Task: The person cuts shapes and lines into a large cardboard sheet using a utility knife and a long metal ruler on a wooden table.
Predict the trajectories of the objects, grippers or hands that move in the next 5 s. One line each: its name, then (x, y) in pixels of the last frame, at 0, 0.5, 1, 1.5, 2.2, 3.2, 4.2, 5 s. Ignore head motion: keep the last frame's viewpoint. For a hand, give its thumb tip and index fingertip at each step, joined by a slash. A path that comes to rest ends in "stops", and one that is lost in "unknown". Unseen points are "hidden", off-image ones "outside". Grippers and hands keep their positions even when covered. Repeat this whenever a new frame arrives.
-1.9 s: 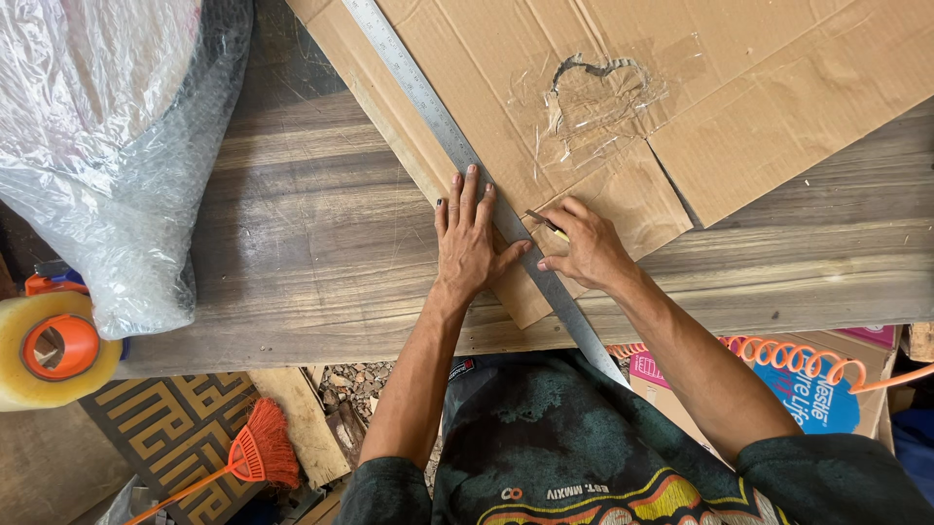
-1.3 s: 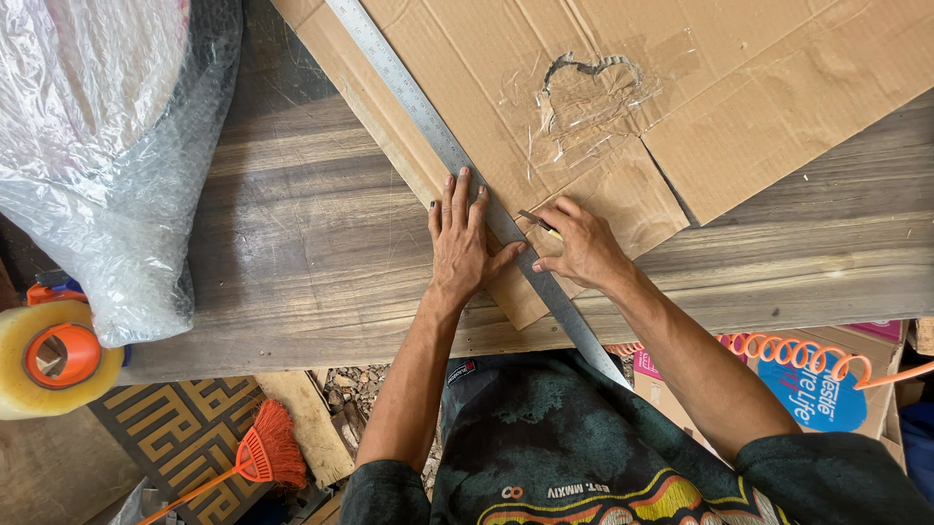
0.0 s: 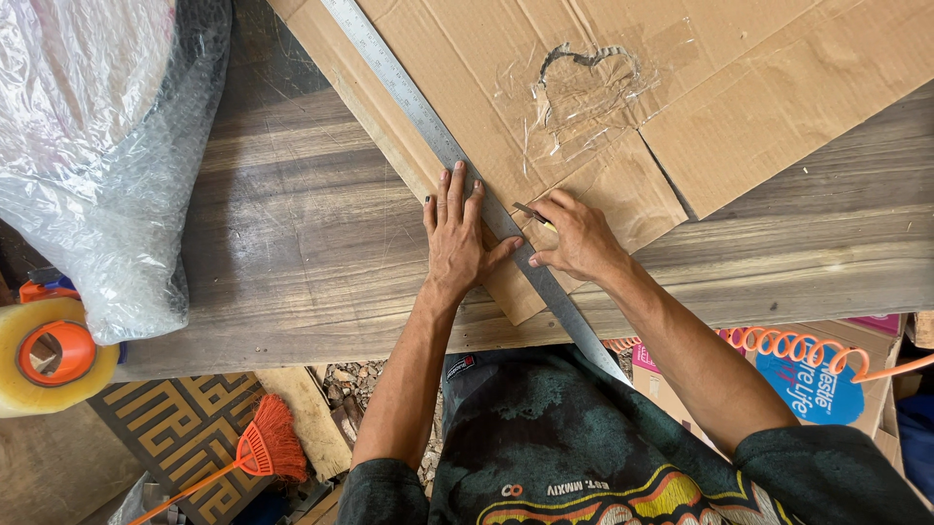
long metal ruler: (479, 195) (479, 195) (477, 194) (478, 194) (479, 196) (484, 197) (476, 190) (452, 157)
yellow and black utility knife: (549, 226) (548, 227) (546, 226) (547, 225) (548, 225) (554, 220) (431, 49) (398, 2)
left hand: (525, 245)/(481, 185) (525, 245)/(482, 183) (525, 246)/(480, 184) (525, 245)/(481, 184) (526, 244)/(481, 183) (470, 185)/(472, 174) (395, 69)/(391, 55) (404, 99)/(356, 3)
right hand: (532, 268)/(524, 212) (534, 264)/(529, 216) (533, 263)/(531, 220) (534, 264)/(531, 219) (533, 265)/(532, 220) (535, 264)/(536, 217) (405, 56)/(399, 33) (375, 22)/outside

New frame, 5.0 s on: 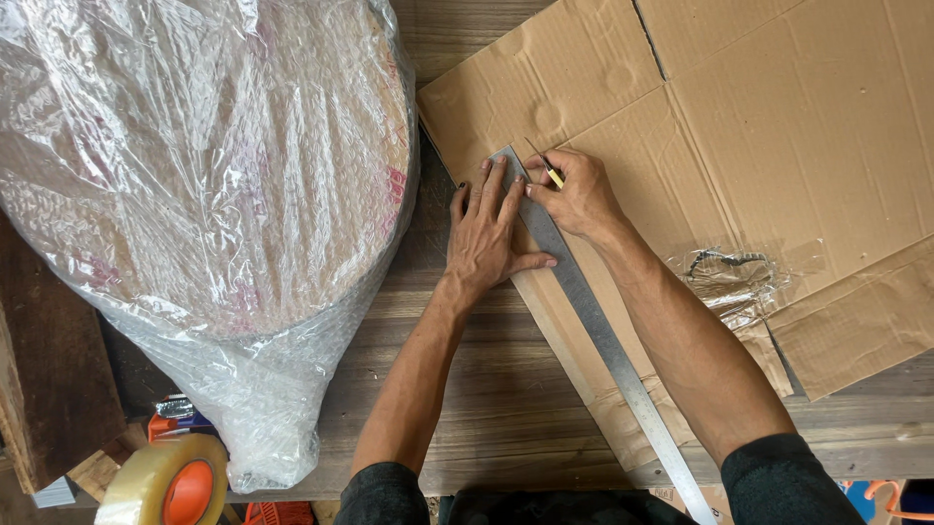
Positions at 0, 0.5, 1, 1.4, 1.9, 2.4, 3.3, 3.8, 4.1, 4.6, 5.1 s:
yellow and black utility knife: (556, 178) (558, 180) (557, 179) (560, 191) (552, 195) (549, 198) (553, 208) (554, 212) (560, 222) (568, 239) (579, 259)
left hand: (557, 268)/(521, 179) (557, 267)/(524, 175) (559, 265)/(525, 173) (558, 265)/(524, 173) (559, 263)/(524, 172) (553, 262)/(523, 172) (549, 252)/(520, 166) (545, 248)/(517, 165) (544, 240)/(516, 163) (547, 247)/(515, 163) (552, 246)/(511, 162)
right hand: (530, 190)/(526, 168) (534, 189)/(529, 166) (530, 187)/(531, 165) (551, 179)/(543, 156) (545, 183)/(530, 154) (539, 185)/(522, 156) (546, 199)/(525, 169) (547, 201)/(527, 172) (557, 215)/(535, 188) (565, 237)/(543, 209) (575, 253)/(558, 242)

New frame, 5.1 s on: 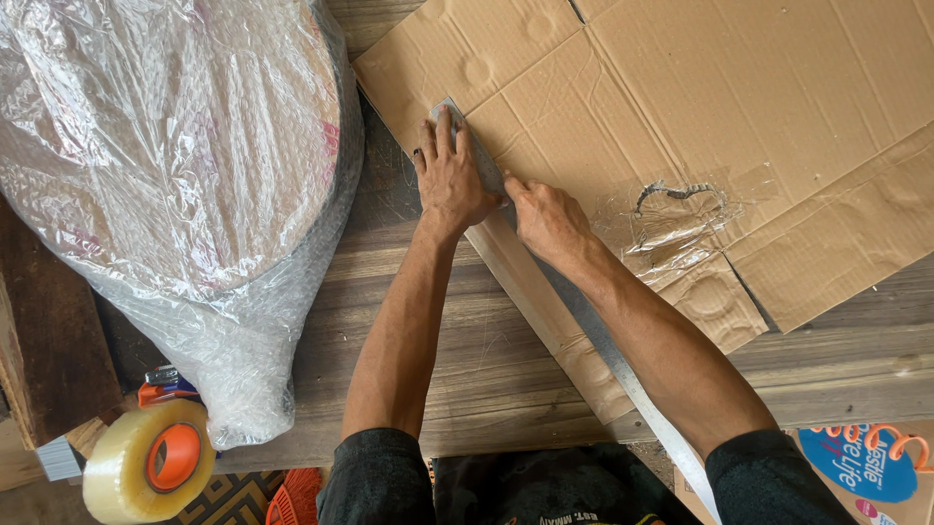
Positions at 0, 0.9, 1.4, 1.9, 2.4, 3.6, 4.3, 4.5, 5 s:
long metal ruler: (559, 283) (566, 288) (565, 292) (564, 291) (565, 289) (569, 292) (575, 295) stops
yellow and black utility knife: (531, 210) (552, 232) (560, 244) (568, 255) (577, 267) (597, 298) (610, 317) (610, 320) (622, 340)
left hand: (509, 203)/(459, 124) (504, 210)/(507, 215) (525, 225)/(524, 226) (529, 232)/(528, 235) (531, 250)/(529, 245) (557, 279)/(548, 261) (572, 292)/(559, 275) (567, 295)/(561, 285) (570, 298)/(562, 288)
right hand: (526, 204)/(511, 197) (545, 226)/(531, 217) (555, 238)/(534, 221) (564, 248)/(540, 230) (573, 266)/(549, 243) (589, 295)/(566, 272) (603, 313)/(580, 294) (602, 317)/(581, 300) (615, 334)/(594, 315)

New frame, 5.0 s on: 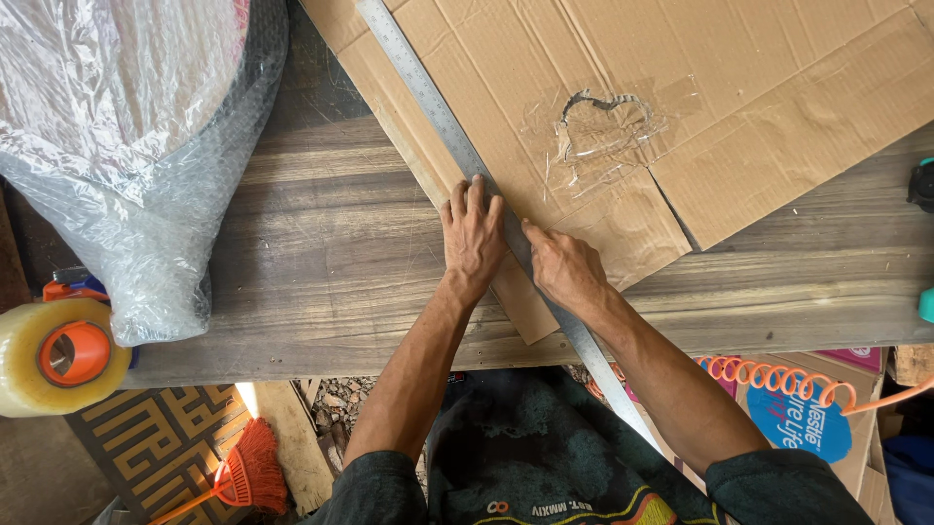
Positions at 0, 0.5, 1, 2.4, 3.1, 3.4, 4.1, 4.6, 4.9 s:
yellow and black utility knife: (547, 255) (549, 258) (550, 258) (544, 242) (562, 268) (566, 277) (576, 295) (585, 312) (589, 299)
left hand: (500, 216)/(493, 207) (512, 237)/(502, 218) (520, 247)/(509, 222) (515, 245)/(509, 228) (520, 254)/(510, 226) (521, 255)/(512, 230) (526, 263)/(511, 234) stops
right hand: (539, 248)/(522, 232) (537, 254)/(523, 240) (535, 250)/(533, 241) (525, 245)/(537, 233) (549, 272)/(557, 261) (557, 278)/(560, 272) (573, 295)/(572, 290) (581, 312)/(581, 309) (583, 308)/(589, 307)

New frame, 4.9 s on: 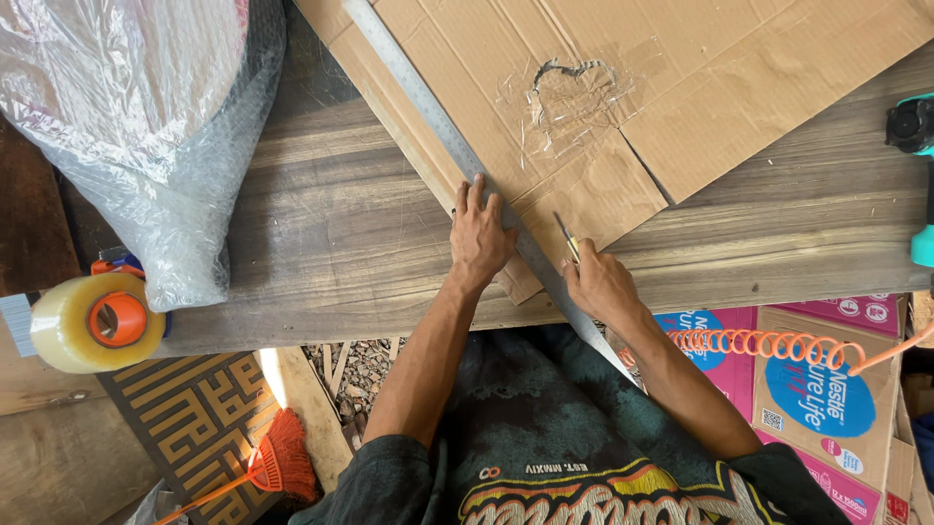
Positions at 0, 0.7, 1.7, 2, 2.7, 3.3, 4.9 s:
yellow and black utility knife: (576, 257) (571, 240) (622, 173) (617, 164) (583, 233) (568, 260) (556, 206)
large cardboard sheet: (610, 55) (610, 55) (607, 57) (607, 56) (620, 27) stops
left hand: (515, 235)/(498, 207) (522, 235)/(503, 194) (518, 236)/(494, 189) (519, 236)/(493, 189) (521, 232)/(497, 187) (524, 230)/(503, 185) (514, 193)/(488, 149)
right hand: (570, 265)/(577, 265) (551, 259)/(568, 248) (556, 212)/(574, 208) (554, 210)/(572, 206) (571, 240)/(581, 247) (559, 262)/(570, 266) unknown

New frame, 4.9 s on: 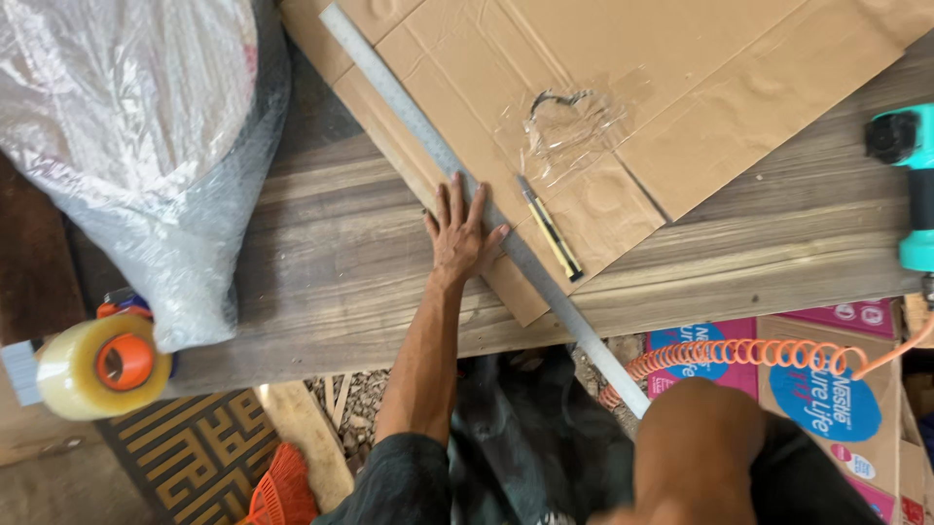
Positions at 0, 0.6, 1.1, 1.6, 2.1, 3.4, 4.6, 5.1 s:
long metal ruler: (493, 219) (489, 219) (493, 226) (487, 225) (488, 216) (459, 192) (441, 163) (441, 165)
yellow and black utility knife: (550, 230) (550, 230) (550, 230) (537, 210) (504, 193) (421, 99) (406, 64) (402, 65)
left hand: (508, 222)/(482, 180) (510, 229)/(483, 184) (509, 233)/(480, 187) (510, 236)/(455, 185) (537, 264)/(489, 217) (405, 145)/(367, 76) (401, 124)/(364, 65) (401, 127)/(362, 67)

